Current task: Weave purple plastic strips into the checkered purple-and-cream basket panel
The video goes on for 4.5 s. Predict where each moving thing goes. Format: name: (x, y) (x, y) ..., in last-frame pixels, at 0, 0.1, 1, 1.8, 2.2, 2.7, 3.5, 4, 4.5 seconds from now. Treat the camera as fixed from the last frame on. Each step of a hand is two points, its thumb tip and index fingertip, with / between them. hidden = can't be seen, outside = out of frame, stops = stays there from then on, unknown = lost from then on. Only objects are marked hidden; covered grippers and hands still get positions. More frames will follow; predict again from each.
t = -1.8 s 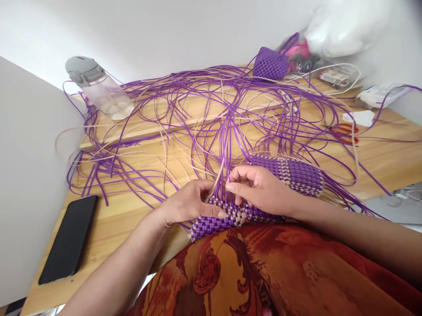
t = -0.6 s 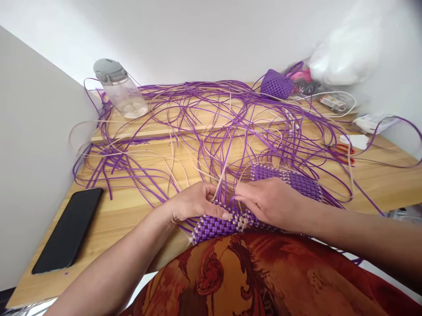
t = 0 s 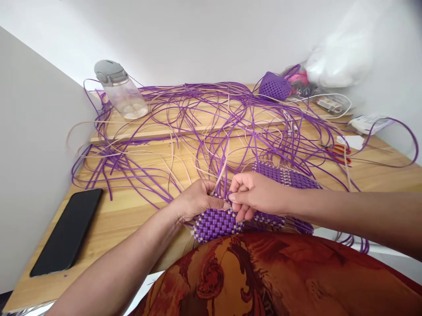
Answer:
checkered purple-and-cream woven panel: (256, 217) (257, 217) (257, 218) (250, 220) (254, 218) (254, 216) (254, 216) (249, 214) (247, 222)
long purple plastic strip: (229, 197) (229, 196) (224, 196) (226, 194) (229, 192) (232, 195) (237, 192) (252, 204) (241, 209)
left hand: (231, 208)/(231, 202) (233, 208)/(232, 202) (237, 208)/(233, 205) (234, 210)/(233, 205) (238, 210)/(235, 205) (235, 208)/(232, 204) (237, 209)/(232, 198) (238, 207)/(235, 206) (239, 201)/(237, 206)
right hand: (230, 198)/(231, 196) (231, 198)/(232, 198) (226, 198)/(224, 199) (233, 196)/(226, 198) (232, 195)/(229, 197) (231, 199)/(237, 198) (241, 192)/(247, 194) (255, 202)/(251, 218) (249, 211)/(254, 218)

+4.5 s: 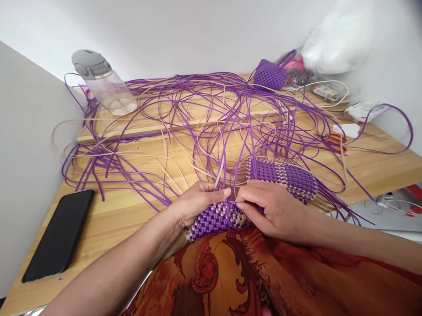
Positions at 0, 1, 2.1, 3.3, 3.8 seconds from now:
checkered purple-and-cream woven panel: (243, 216) (245, 221) (250, 218) (250, 210) (253, 214)
long purple plastic strip: (236, 203) (245, 215) (233, 204) (235, 191) (239, 234)
left hand: (234, 196)/(233, 200) (239, 209)/(236, 207) (235, 205)/(231, 205) (237, 209)/(235, 205) (237, 209)/(234, 204)
right hand: (244, 204)/(249, 212) (250, 216)/(257, 223) (244, 208)/(243, 216) (240, 191)/(241, 192) (250, 232)/(247, 237)

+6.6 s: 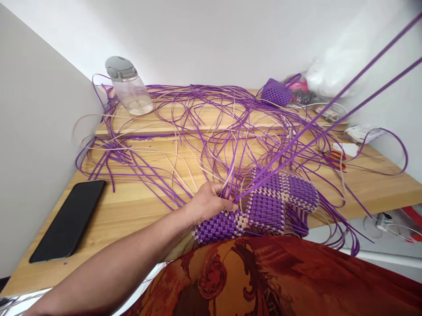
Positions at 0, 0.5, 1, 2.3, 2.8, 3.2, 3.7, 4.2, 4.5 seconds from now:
long purple plastic strip: hidden hidden (246, 200) hidden (287, 221) (335, 76) (223, 187) (223, 190) (217, 190)
left hand: (240, 209)/(235, 205) (237, 205)/(230, 203) (236, 205)/(233, 201) (239, 203)/(237, 199) (238, 203)/(237, 199) (239, 203)/(238, 199) (239, 205)/(234, 203) (239, 205)/(239, 195) (238, 206)/(237, 194)

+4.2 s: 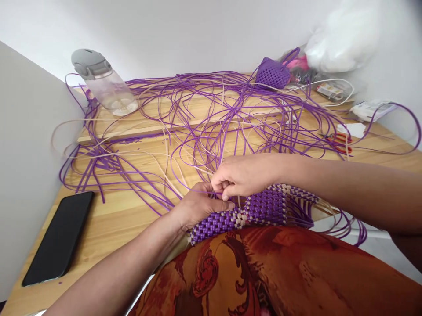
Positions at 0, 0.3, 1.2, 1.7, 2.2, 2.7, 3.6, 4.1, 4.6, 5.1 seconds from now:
checkered purple-and-cream woven panel: (254, 206) (253, 208) (252, 208) (254, 211) (254, 214) (250, 206) (251, 201) (253, 202) (254, 220) (254, 213)
long purple plastic strip: (218, 192) (211, 192) (203, 187) (227, 202) (224, 201) (222, 208) (233, 223) (234, 234) (229, 217) (231, 178)
left hand: (236, 206)/(236, 195) (234, 208)/(233, 193) (231, 200)/(230, 192) (230, 201)/(224, 195) (228, 201)/(222, 197) (227, 203)/(220, 198) (228, 202)/(223, 207) (233, 211)/(228, 210) (232, 209)/(227, 206) (233, 210)/(227, 210)
right hand: (224, 197)/(226, 197) (218, 196)/(228, 196) (211, 189)/(215, 196) (229, 193)/(230, 196) (228, 194)/(228, 197) (227, 222)/(225, 215) (241, 238)/(245, 239) (240, 251)/(246, 248) (230, 198)/(234, 205) (232, 170)/(242, 177)

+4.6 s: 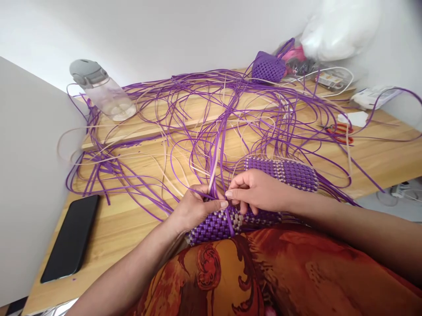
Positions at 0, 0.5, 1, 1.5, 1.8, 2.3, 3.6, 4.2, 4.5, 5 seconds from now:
checkered purple-and-cream woven panel: (251, 214) (251, 208) (250, 207) (250, 207) (250, 206) (249, 203) (248, 178) (251, 177) (250, 179) (250, 180)
long purple plastic strip: (228, 213) (228, 175) (229, 174) (226, 173) (228, 170) (215, 196) (229, 160) stops
left hand: (229, 205)/(225, 203) (230, 206)/(224, 206) (230, 205)/(224, 207) (229, 201)/(225, 205) (225, 205)/(224, 203) (219, 210)/(225, 202) (228, 185)/(224, 181) (232, 186)/(227, 181) (233, 185)/(229, 182) (233, 184)/(226, 179)
right hand: (226, 194)/(231, 201) (228, 167)/(238, 173) (225, 160)/(227, 168) (225, 153)/(222, 164) (227, 151)/(227, 160) (223, 202)/(223, 199) (251, 178)/(240, 154) (251, 163)/(241, 155) (239, 163)/(236, 144) (243, 162)/(237, 160)

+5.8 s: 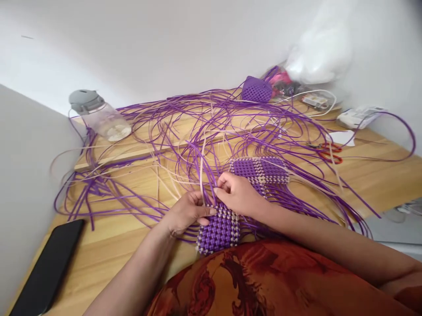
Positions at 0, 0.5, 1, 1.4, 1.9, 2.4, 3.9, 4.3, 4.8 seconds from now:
long purple plastic strip: (215, 190) (206, 195) (222, 196) (215, 188) (213, 186) (218, 197) (210, 204) (211, 208) (217, 208)
right hand: (217, 191)/(218, 189) (216, 200)/(205, 198) (229, 200)/(230, 200) (224, 194)/(217, 193) (222, 190)/(217, 191) (217, 199)/(219, 202) (216, 203)/(211, 209) (216, 207)/(211, 212) (220, 214)/(221, 207)

